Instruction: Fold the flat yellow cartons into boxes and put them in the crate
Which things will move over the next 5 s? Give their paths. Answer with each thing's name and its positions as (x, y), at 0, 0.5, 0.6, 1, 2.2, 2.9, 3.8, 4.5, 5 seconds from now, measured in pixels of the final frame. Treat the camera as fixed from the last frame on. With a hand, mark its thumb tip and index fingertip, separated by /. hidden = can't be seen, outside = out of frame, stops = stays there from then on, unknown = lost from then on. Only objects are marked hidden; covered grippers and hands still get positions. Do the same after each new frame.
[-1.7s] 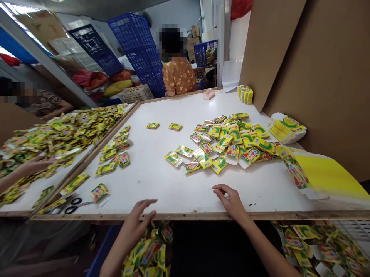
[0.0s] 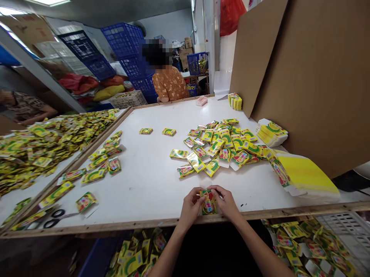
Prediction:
yellow carton: (195, 162) (195, 162) (195, 162) (195, 162) (198, 183) (206, 202) (204, 202) (159, 238) hidden
left hand: (207, 197)/(205, 191) (205, 194)/(207, 191) (205, 192)/(206, 191) (206, 189)/(205, 189) (191, 192)/(185, 185) (203, 196)/(203, 192) (202, 191)/(202, 189) (156, 206)/(158, 204) (182, 178)/(184, 176)
right hand: (212, 190)/(208, 191) (210, 191)/(207, 192) (210, 191)/(207, 191) (209, 187)/(208, 188) (204, 183)/(203, 180) (208, 191)/(206, 194) (206, 189)/(205, 190) (210, 193)/(207, 193) (212, 189)/(209, 189)

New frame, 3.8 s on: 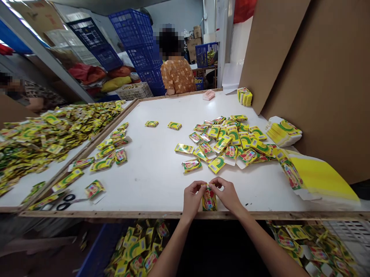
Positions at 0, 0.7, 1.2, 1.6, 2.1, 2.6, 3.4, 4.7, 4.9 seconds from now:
yellow carton: (209, 198) (162, 229) hidden hidden hidden hidden hidden hidden hidden
yellow carton: (192, 165) (192, 165) (192, 167) (210, 195) (214, 199) (216, 199) (199, 198) hidden hidden
yellow carton: (231, 153) (231, 153) (231, 153) (231, 153) (231, 153) (231, 153) (231, 153) (218, 197) (218, 197)
left hand: (206, 186)/(206, 185) (160, 198)/(162, 196) (186, 172)/(188, 170) (204, 187)/(203, 178) (214, 191)/(214, 189) (212, 188)/(214, 186) (195, 189)/(196, 186) (216, 192)/(207, 177) (217, 192)/(216, 185)
right hand: (211, 185)/(209, 186) (214, 189)/(211, 189) (217, 186)/(213, 185) (216, 189)/(217, 182) (217, 186)/(214, 188) (217, 187)/(215, 188) (222, 181)/(219, 177) (222, 189)/(224, 184) (223, 189)/(223, 182)

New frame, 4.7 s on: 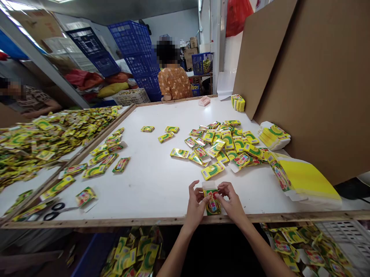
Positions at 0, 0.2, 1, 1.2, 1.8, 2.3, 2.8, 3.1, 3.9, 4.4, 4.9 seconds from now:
yellow carton: (212, 201) (213, 201) (214, 204) (214, 203) (214, 203) (190, 203) (146, 235) hidden hidden hidden hidden
yellow carton: (213, 170) (213, 170) (213, 170) (213, 170) (213, 170) (213, 170) (211, 174) (213, 179) (211, 200) (208, 201) (207, 201)
left hand: (210, 195)/(202, 181) (211, 196)/(210, 189) (212, 193)/(212, 191) (213, 191)/(212, 189) (212, 195)/(213, 190) (187, 196)/(189, 192) (143, 225)/(146, 219) (156, 214)/(154, 205) (210, 195)/(206, 185) (208, 193)/(204, 183) (208, 189)/(208, 188)
right hand: (216, 193)/(218, 188) (217, 193)/(217, 186) (216, 192)/(213, 191) (215, 191)/(214, 189) (217, 191)/(214, 192) (222, 180)/(220, 176) (221, 172)/(218, 169) (220, 179)/(217, 172) (216, 191)/(214, 188) (212, 189)/(209, 184) (210, 188)/(210, 189)

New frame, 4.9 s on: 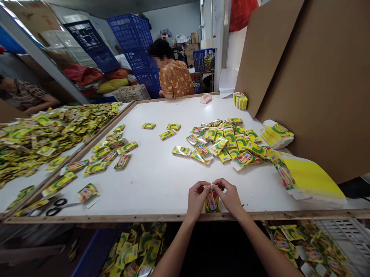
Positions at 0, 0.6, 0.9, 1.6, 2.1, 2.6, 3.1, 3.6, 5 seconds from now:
yellow carton: (212, 199) (212, 200) (182, 211) hidden hidden hidden hidden hidden hidden
yellow carton: (203, 151) (203, 151) (203, 151) (211, 168) (207, 184) (203, 193) (204, 201) stops
yellow carton: (198, 157) (198, 157) (198, 157) (203, 175) (222, 190) (221, 189) stops
left hand: (211, 187)/(211, 187) (211, 190)/(212, 190) (181, 195)/(184, 197) (204, 196)/(199, 180) (210, 187)/(201, 175) (206, 187)/(198, 180) (201, 195)/(195, 188) (200, 192)/(198, 185) (203, 187)/(204, 189)
right hand: (213, 186)/(212, 187) (215, 189)/(213, 190) (213, 184)/(210, 184) (208, 185)/(203, 179) (214, 193)/(210, 181) (214, 193)/(215, 185) (208, 195)/(205, 190) (208, 188)/(205, 181) (204, 187)/(204, 189)

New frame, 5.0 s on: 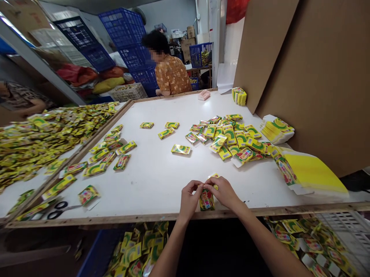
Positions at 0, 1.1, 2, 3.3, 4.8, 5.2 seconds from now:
yellow carton: (216, 180) (205, 191) (212, 201) hidden hidden hidden
yellow carton: (224, 152) (224, 152) (224, 152) (222, 155) (213, 198) (214, 199)
left hand: (204, 186)/(204, 188) (192, 198)/(187, 187) (207, 189)/(207, 185) (142, 218)/(141, 213) (212, 187)/(211, 184) (213, 190)/(213, 187)
right hand: (205, 185)/(205, 188) (211, 186)/(208, 184) (212, 187)/(210, 187) (218, 161)/(220, 154) (214, 187)/(212, 186) (216, 187)/(213, 188)

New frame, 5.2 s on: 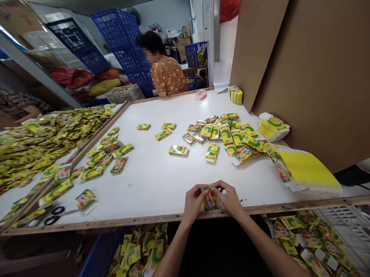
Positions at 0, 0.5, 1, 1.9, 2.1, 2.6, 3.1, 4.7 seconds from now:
yellow carton: (210, 199) (146, 228) hidden hidden hidden hidden hidden hidden
yellow carton: (212, 152) (212, 151) (209, 197) (207, 200) (208, 198) (209, 201) hidden hidden
pile of yellow cartons: (232, 135) (232, 135) (232, 135) (232, 135) (232, 135) (232, 135) (232, 135) (218, 133)
yellow carton: (144, 126) (144, 126) (144, 126) (144, 126) (144, 126) (144, 126) (144, 126) (175, 124)
left hand: (210, 189)/(210, 186) (140, 219)/(137, 211) (208, 195)/(204, 183) (205, 191)/(206, 187) (206, 187)/(205, 186) (208, 193)/(209, 191) (135, 235)/(133, 227) (180, 123)/(180, 120)
right hand: (212, 187)/(210, 188) (213, 167)/(207, 165) (214, 183)/(212, 179) (209, 190)/(207, 188) (208, 187)/(207, 185) (211, 191)/(207, 189) (233, 162)/(232, 158) (204, 118)/(207, 115)

